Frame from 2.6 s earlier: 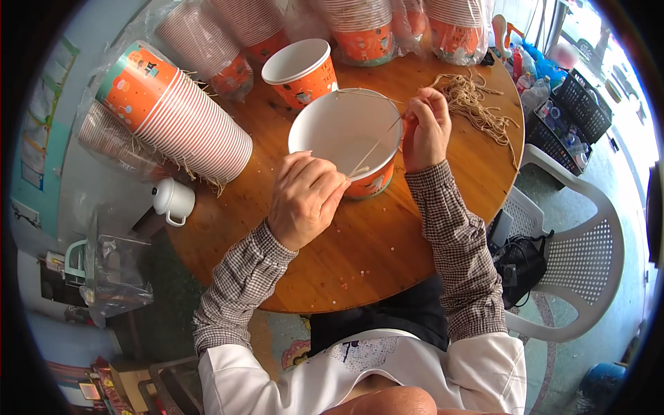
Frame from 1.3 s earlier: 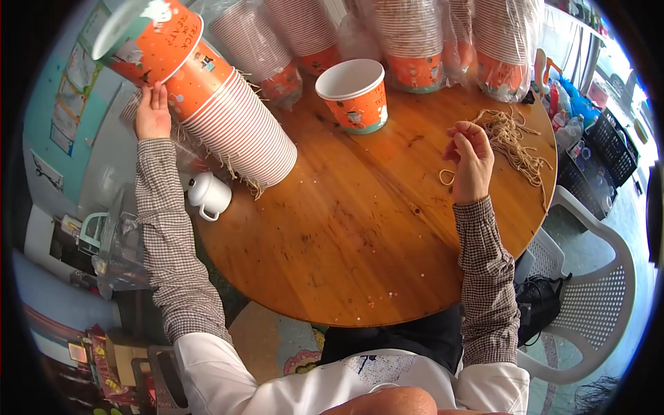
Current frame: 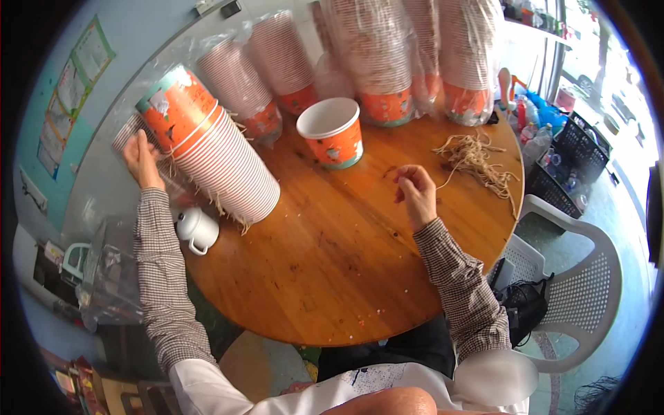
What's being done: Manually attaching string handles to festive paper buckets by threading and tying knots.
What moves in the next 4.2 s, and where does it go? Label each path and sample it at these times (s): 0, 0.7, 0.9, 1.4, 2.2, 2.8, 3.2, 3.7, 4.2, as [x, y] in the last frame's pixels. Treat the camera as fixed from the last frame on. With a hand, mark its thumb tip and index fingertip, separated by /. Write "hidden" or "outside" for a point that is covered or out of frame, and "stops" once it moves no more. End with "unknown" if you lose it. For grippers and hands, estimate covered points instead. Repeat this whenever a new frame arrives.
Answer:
orange paper bucket with string handle: [178, 108] [192, 109] [196, 107] [187, 113] [187, 113] [181, 128] [156, 156] [156, 150] [156, 150]
tall stack of paper buckets with handles: [216, 154] [216, 154] [216, 154] [216, 154] [221, 160] [214, 173] [202, 196] [201, 189] [201, 189]
piece of beige twine: [444, 183] [444, 185] [449, 184] [439, 185] [431, 196] stops
left hand: [144, 127]/[142, 134] [173, 104]/[155, 91] [183, 133]/[157, 113] [236, 234]/[230, 228] [221, 210]/[226, 208] [225, 228]/[229, 225] [213, 269]/[213, 262] [344, 233]/[349, 224] [368, 239]/[374, 239]
right hand: [405, 178]/[402, 172] [405, 180]/[401, 175] [415, 180]/[413, 176] [402, 188]/[398, 186] [327, 204]/[326, 199] [269, 186]/[271, 183] [284, 177]/[271, 190] [543, 186]/[506, 205] [420, 161]/[390, 171]

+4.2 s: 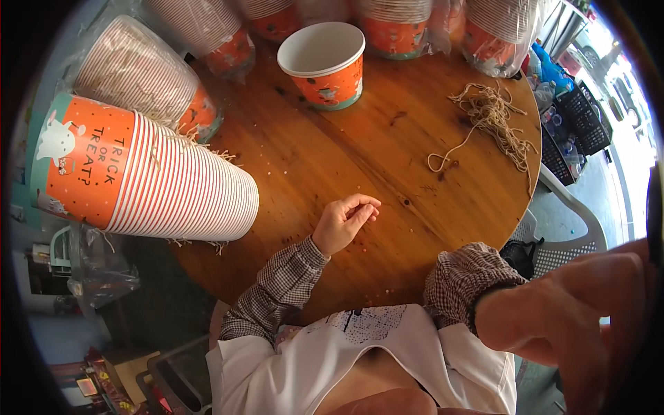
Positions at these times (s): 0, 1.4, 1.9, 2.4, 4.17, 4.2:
orange Halloween paper bucket: [322, 55] [327, 54] [349, 115] [348, 114] [355, 106] [354, 106]
orange Halloween paper bucket: [329, 84] [326, 87] [325, 117] [307, 122] [321, 110] [319, 109]
left hand: [372, 207]/[378, 205] [374, 198]/[381, 197] [305, 157]/[362, 144] [322, 158]/[364, 145] [336, 142]/[351, 135] [338, 141]/[348, 133]
right hand: [532, 243]/[491, 253] [338, 72]/[340, 69] [348, 182]/[337, 167] [353, 186]/[349, 171] [350, 165]/[356, 163] [351, 165]/[356, 162]

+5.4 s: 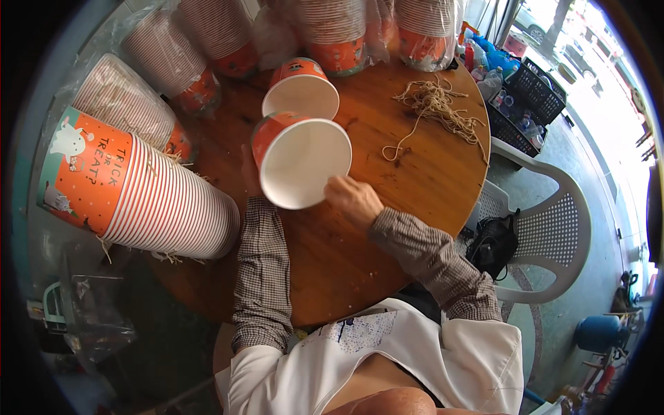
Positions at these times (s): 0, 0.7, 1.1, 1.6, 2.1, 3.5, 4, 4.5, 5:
orange Halloween paper bucket: [301, 159] [327, 128] [322, 138] [315, 137] [314, 140] [260, 140] [312, 129] [283, 140] [289, 141]
piece of beige twine: [399, 146] [384, 150] [359, 189] [353, 186] [377, 161] [384, 159] [374, 146] [366, 149] [365, 153]
left hand: [243, 156]/[254, 146] [332, 176]/[339, 170] [345, 188]/[359, 201] [347, 186]/[345, 193] [345, 190]/[344, 196] [289, 165]/[278, 153] [326, 178]/[318, 164] [315, 173]/[306, 166] [319, 179]/[312, 170]
right hand: [330, 203]/[325, 198] [357, 183]/[358, 182] [363, 173]/[363, 177] [360, 180]/[358, 178] [350, 197]/[350, 197] [371, 156]/[369, 157] [377, 119]/[372, 115] [325, 164]/[324, 163] [320, 174]/[322, 170]

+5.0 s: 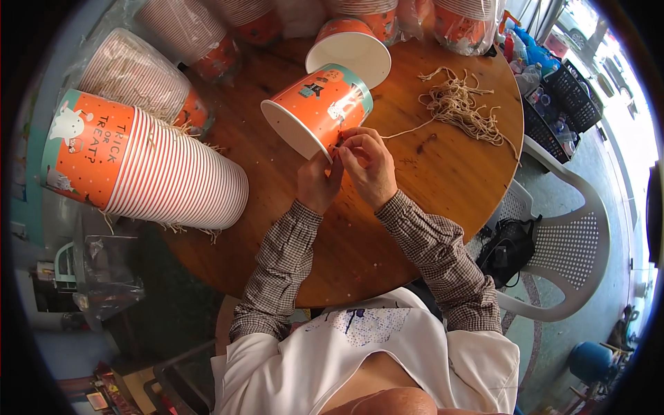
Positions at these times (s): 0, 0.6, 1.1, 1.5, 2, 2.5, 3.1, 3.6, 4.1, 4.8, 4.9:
orange Halloween paper bucket: [317, 111] [318, 112] [319, 111] [309, 117] [297, 123] [269, 161] [280, 155] [285, 161] [303, 155] [315, 156] [316, 157]
piece of beige twine: [394, 135] [395, 134] [400, 134] [396, 135] [389, 129] [380, 145] [383, 154] [414, 156] [417, 149] [383, 175] [384, 176]
tangled bundle of beige twine: [460, 106] [460, 106] [460, 106] [460, 106] [460, 106] [438, 122] [444, 112] [451, 122] stops
left hand: [344, 154]/[338, 144] [346, 156]/[341, 143] [341, 159]/[344, 145] [331, 149]/[335, 145] [340, 159]/[341, 155] [328, 147]/[323, 134] [342, 156]/[342, 149] [348, 163]/[347, 154] [367, 171]/[367, 172] [375, 180]/[384, 182] [370, 178]/[380, 180]
right hand: [344, 150]/[347, 146] [341, 151]/[345, 145] [345, 148]/[351, 141] [346, 150]/[350, 144] [347, 155]/[347, 140] [348, 170]/[345, 163] [474, 107]/[475, 91] [385, 188]/[380, 170] [384, 175]/[382, 168] [391, 170]/[388, 161] [398, 168]/[396, 158]

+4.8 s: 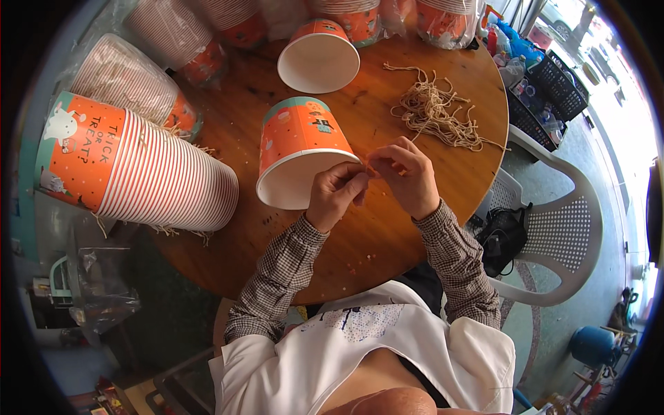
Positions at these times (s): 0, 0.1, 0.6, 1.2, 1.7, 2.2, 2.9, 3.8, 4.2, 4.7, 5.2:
orange Halloween paper bucket: [304, 151] [304, 152] [306, 155] [304, 158] [306, 158] [309, 157] [310, 156] [315, 157] stops
piece of beige twine: [371, 167] [373, 168] [392, 158] [392, 159] [401, 155] [401, 160] [402, 162] [406, 161] [407, 163] [394, 178] [393, 175]
left hand: [364, 172]/[373, 174] [359, 170]/[369, 172] [365, 173]/[373, 174] [366, 173]/[372, 175] [371, 181]/[377, 179] [368, 176]/[372, 176] [372, 178]/[372, 175] [367, 176]/[372, 178] [370, 178]/[376, 180] [376, 181]/[379, 179] [370, 181]/[370, 174]
right hand: [379, 161]/[376, 153] [385, 159]/[383, 149] [378, 181]/[378, 169] [389, 185]/[388, 177] [388, 174]/[387, 168] [380, 183]/[379, 176] [384, 186]/[386, 180] [383, 186]/[383, 177] [385, 187]/[384, 178] [403, 172]/[403, 169] [407, 170]/[406, 172]

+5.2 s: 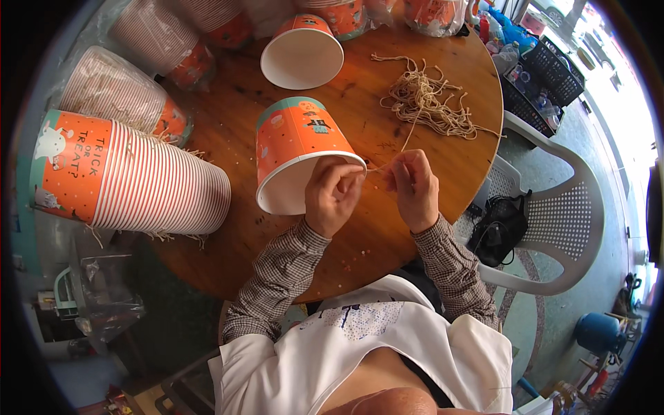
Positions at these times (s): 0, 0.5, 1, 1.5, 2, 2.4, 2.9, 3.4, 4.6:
orange Halloween paper bucket: [304, 155] [311, 154] [298, 160] [300, 137] [327, 163] [331, 171] [314, 163] [299, 127] [303, 121]
piece of beige twine: [384, 168] [397, 167] [391, 186] [394, 177] [410, 188] [394, 180] [389, 197] [356, 168] [323, 189]
left hand: [360, 175]/[360, 168] [378, 189]/[379, 184] [380, 192]/[380, 187] [338, 182]/[335, 182] [369, 192]/[369, 187] [372, 212]/[373, 204] [329, 210]/[330, 206] [279, 193]/[287, 181] [353, 217]/[347, 217]
right hand: [398, 162]/[398, 164] [390, 182]/[391, 179] [398, 174]/[404, 161] [434, 154]/[435, 144] [448, 194]/[455, 188] [420, 161]/[433, 154] [451, 192]/[464, 188] [416, 204]/[412, 215] [368, 220]/[366, 213]

